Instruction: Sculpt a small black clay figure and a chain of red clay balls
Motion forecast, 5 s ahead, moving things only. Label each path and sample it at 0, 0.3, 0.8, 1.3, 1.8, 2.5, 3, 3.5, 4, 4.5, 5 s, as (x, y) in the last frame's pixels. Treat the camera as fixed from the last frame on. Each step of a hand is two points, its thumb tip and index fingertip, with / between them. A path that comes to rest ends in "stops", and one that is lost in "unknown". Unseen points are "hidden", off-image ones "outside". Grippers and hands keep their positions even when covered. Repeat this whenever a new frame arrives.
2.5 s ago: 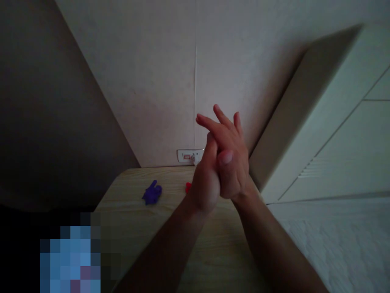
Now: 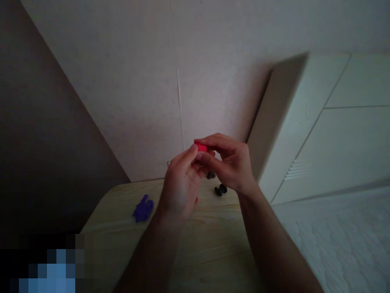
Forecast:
small piece of red clay: (201, 148) (197, 149) (200, 145) (201, 147) (200, 141) (204, 152) (200, 144) (199, 160) (205, 215) (198, 210) (196, 214)
left hand: (200, 140)/(208, 150) (198, 139)/(201, 150) (206, 143)/(201, 143) (202, 143)/(202, 144) (204, 145)/(196, 135) (202, 147)/(206, 149) (204, 144)/(197, 141) (200, 159)/(199, 158) (209, 215)/(203, 207) (202, 214)/(198, 210) (196, 212)/(199, 214)
right hand: (196, 153)/(193, 144) (194, 161)/(189, 146) (202, 152)/(201, 138) (202, 152)/(203, 145) (206, 148)/(202, 139) (204, 152)/(202, 152) (204, 143)/(204, 136) (192, 173)/(190, 162) (205, 213)/(204, 225) (198, 210)/(196, 206) (195, 215)/(200, 218)

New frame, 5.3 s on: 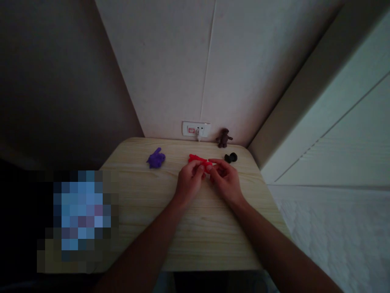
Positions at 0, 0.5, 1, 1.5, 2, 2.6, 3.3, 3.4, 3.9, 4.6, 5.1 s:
small piece of red clay: (207, 165) (209, 165) (208, 174) (208, 166) (211, 169) (210, 171) (210, 166) (211, 166) (212, 165) (209, 163) (210, 161)
left hand: (206, 165)/(207, 168) (210, 165)/(206, 164) (207, 171)/(209, 173) (217, 172)/(210, 170) (212, 170)/(213, 174) (212, 166)/(211, 168) (218, 169)/(212, 167) (217, 169)/(212, 169) (214, 166)/(212, 169) (213, 167)/(210, 163) (207, 162)/(207, 160)
right hand: (207, 166)/(207, 163) (209, 165)/(208, 164) (208, 170)/(209, 174) (212, 165)/(213, 169) (214, 164)/(213, 169) (211, 166)/(211, 170) (213, 164)/(213, 168) (211, 166)/(212, 169) (216, 161)/(214, 169) (213, 166)/(213, 169) (216, 162)/(215, 159)

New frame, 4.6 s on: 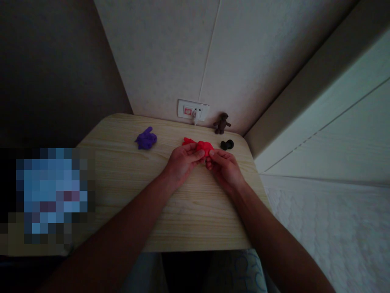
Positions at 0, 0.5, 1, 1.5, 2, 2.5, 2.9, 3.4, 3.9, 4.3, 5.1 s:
left hand: (209, 152)/(205, 148) (203, 146)/(203, 145) (205, 150)/(205, 148) (208, 150)/(204, 144) (207, 152)/(205, 150) (205, 153)/(205, 149) (209, 153)/(203, 149) (209, 155)/(203, 149) (209, 151)/(206, 148) stops
right hand: (209, 151)/(208, 155) (212, 147)/(211, 145) (205, 153)/(208, 143) (208, 153)/(205, 156) (206, 152)/(208, 152) (206, 153)/(207, 150) (207, 154)/(206, 153) (206, 155)/(204, 160) (206, 152)/(207, 147) (203, 154)/(202, 154) (207, 152)/(207, 153)

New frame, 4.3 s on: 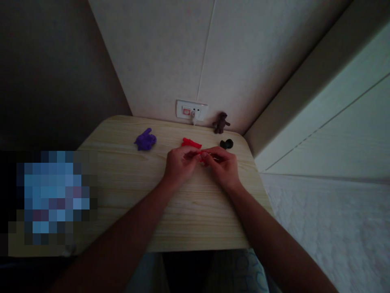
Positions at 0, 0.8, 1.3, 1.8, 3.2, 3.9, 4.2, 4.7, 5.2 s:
right hand: (201, 154)/(201, 154) (206, 152)/(206, 152) (205, 152)/(205, 156) (196, 163)/(201, 153) (202, 156)/(200, 152) (197, 161)/(202, 151) (206, 152)/(205, 149) (206, 154)/(205, 147) (202, 156)/(205, 151)

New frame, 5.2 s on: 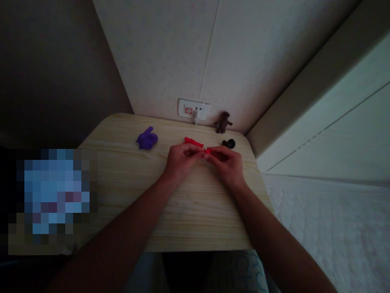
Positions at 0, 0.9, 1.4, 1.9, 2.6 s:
left hand: (210, 153)/(204, 151) (212, 156)/(209, 150) (208, 149)/(207, 145) (208, 151)/(209, 148) (205, 148)/(203, 143)
right hand: (204, 157)/(207, 151) (208, 152)/(211, 149) (206, 152)/(205, 143) (202, 154)/(207, 154) (199, 155)/(200, 150)

